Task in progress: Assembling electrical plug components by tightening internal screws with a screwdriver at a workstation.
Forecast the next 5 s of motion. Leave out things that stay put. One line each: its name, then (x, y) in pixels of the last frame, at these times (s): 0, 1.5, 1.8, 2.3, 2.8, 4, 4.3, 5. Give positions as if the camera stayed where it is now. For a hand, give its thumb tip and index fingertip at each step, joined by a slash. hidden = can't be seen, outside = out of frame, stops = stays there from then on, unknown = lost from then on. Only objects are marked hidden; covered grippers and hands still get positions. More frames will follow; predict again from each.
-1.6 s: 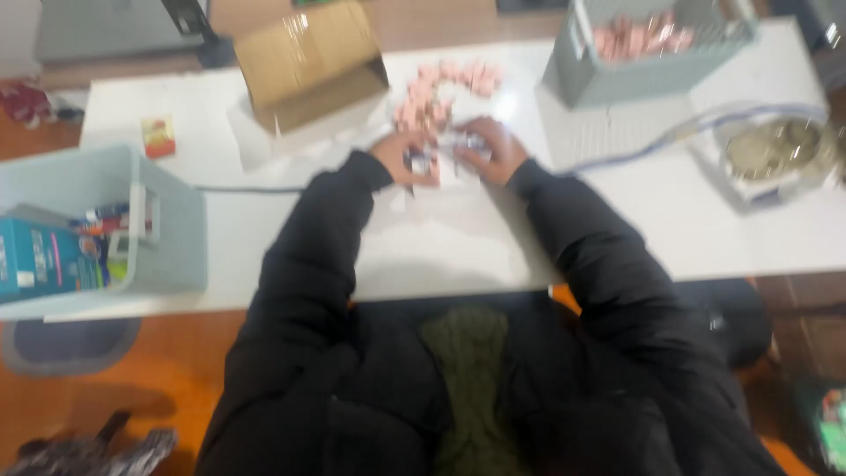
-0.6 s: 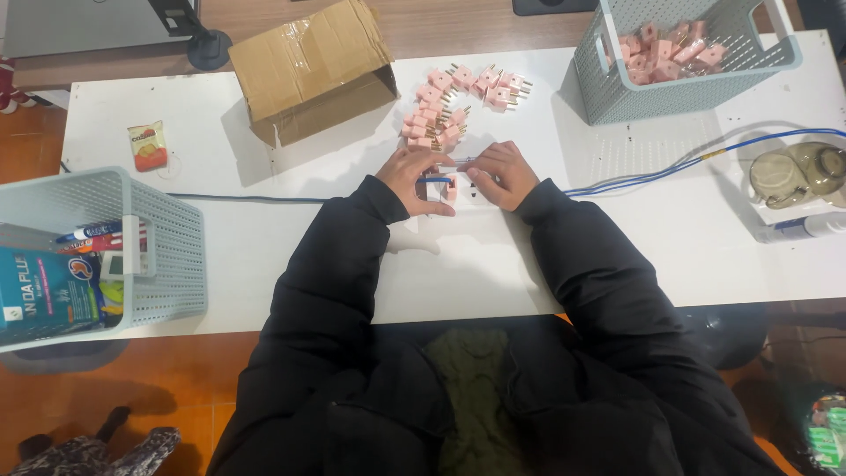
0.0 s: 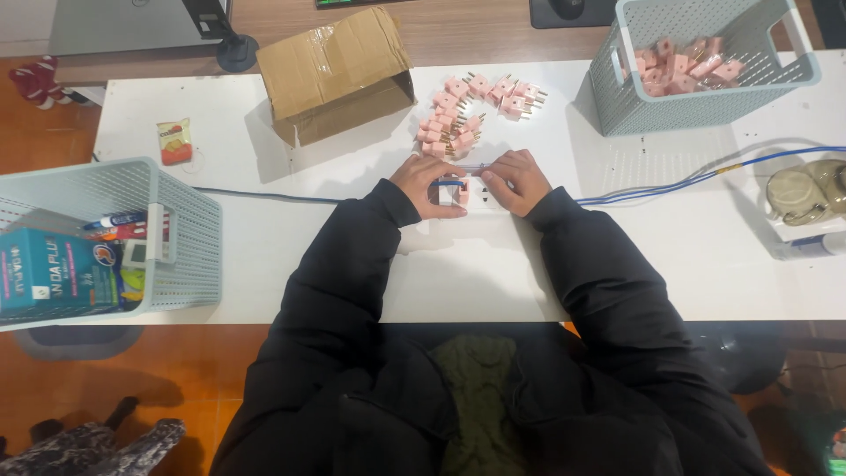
white socket box: (473, 196) (472, 195) (477, 198) (475, 203) (477, 217) stops
left hand: (464, 216)/(465, 175) (462, 217)/(463, 173) (469, 222)/(468, 169) (463, 226)/(459, 178) (465, 241)/(461, 194) (466, 238)/(468, 194) stops
right hand: (481, 173)/(477, 180) (482, 171)/(484, 187) (485, 175)/(497, 196) (491, 181)/(499, 199) (484, 188)/(483, 203) (482, 173)/(474, 180) (494, 180)/(480, 191) (492, 179)/(479, 191)

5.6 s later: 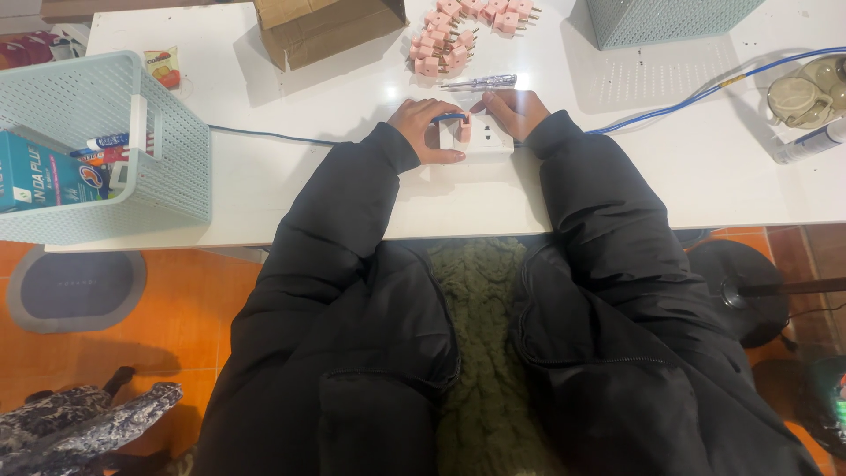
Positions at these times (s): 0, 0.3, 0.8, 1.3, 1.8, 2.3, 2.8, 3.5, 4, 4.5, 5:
white socket box: (476, 135) (476, 135) (475, 135) (476, 135) (476, 135) (476, 135) (476, 136) (475, 135) (476, 137) (476, 139) (482, 159)
right hand: (484, 91)/(479, 114) (485, 90)/(480, 115) (485, 92)/(472, 114) (485, 92)/(472, 113) (484, 93)/(473, 114) (484, 93)/(473, 114) (485, 92)/(472, 114) (485, 93)/(472, 113) (483, 95)/(472, 113) (481, 100)/(470, 118) (480, 109)/(483, 126)

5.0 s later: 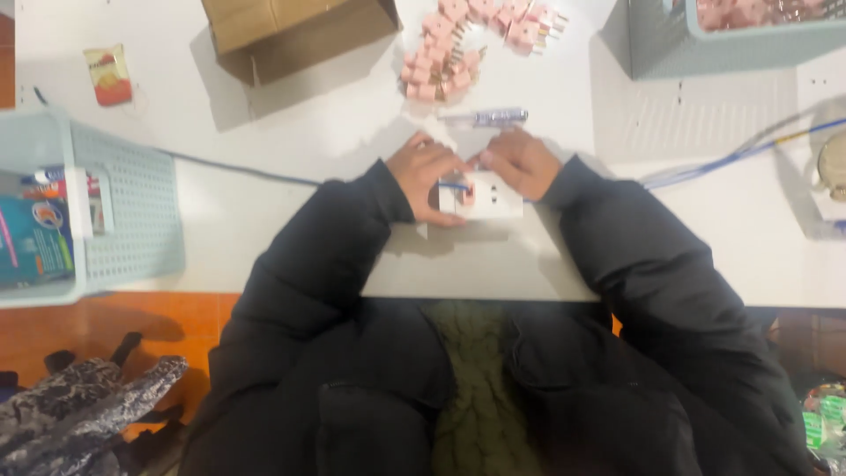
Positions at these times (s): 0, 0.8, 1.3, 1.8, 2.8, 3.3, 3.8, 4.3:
pink plug with blue cable: (468, 192) (468, 192) (471, 184) (505, 182) (499, 177) stops
white socket box: (481, 197) (481, 188) (476, 186) (488, 181) (483, 187) stops
clear tester screwdriver: (488, 116) (488, 116) (488, 116) (488, 116) (488, 116) (475, 125) stops
left hand: (464, 225)/(464, 172) (464, 215)/(460, 172) (468, 209)/(448, 168) (463, 209)/(461, 160) (421, 94)/(418, 90) (447, 137)/(447, 119) (447, 143)/(448, 132) (449, 140)/(453, 131)
right hand: (482, 157)/(484, 169) (491, 160)/(474, 153) (466, 183)/(466, 193) (495, 197)/(489, 189) (494, 124)/(505, 111) (492, 130)/(489, 116) (494, 133)/(501, 115) (495, 135)/(501, 118)

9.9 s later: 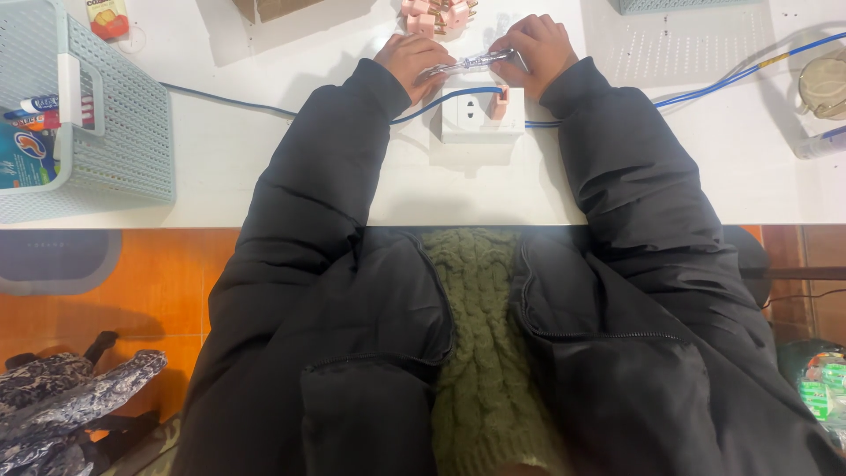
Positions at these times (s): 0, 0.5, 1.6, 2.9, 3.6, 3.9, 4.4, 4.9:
clear tester screwdriver: (471, 62) (472, 62) (472, 62) (475, 62) (472, 61) (472, 60) (490, 61) (470, 68)
left hand: (444, 75)/(453, 65) (443, 75)/(453, 64) (444, 77)/(453, 67) (445, 77)/(451, 66) (442, 75)/(451, 64) (441, 76)/(450, 64) (482, 75)/(474, 73) (562, 468)/(550, 441)

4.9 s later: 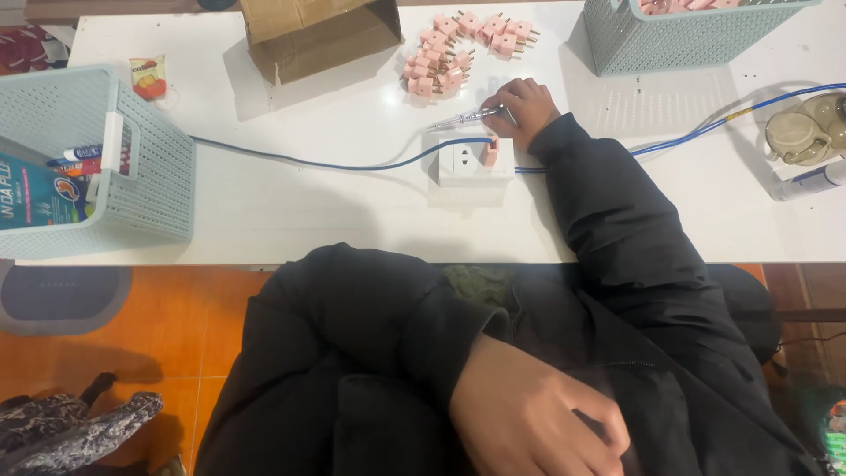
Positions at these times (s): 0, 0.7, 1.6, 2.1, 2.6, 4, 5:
pink plug with blue cable: (490, 152) (490, 152) (490, 152) (490, 152) (498, 135) (430, 67) (417, 54)
white socket box: (476, 163) (476, 163) (476, 163) (476, 163) (480, 149) (526, 73) (544, 70)
clear tester screwdriver: (467, 118) (468, 119) (467, 119) (480, 110) (477, 103) (477, 103) (492, 87)
left hand: outside/(546, 470) (548, 455)/(564, 461) (555, 475)/(548, 461) (478, 111)/(475, 108) (472, 169)/(468, 129) (391, 71)/(398, 71) (383, 66)/(395, 69)
right hand: (486, 120)/(485, 110) (486, 122)/(485, 110) (486, 121)/(485, 110) (498, 101)/(491, 90) (488, 147)/(489, 132) (517, 99)/(533, 35) (511, 88)/(496, 82)

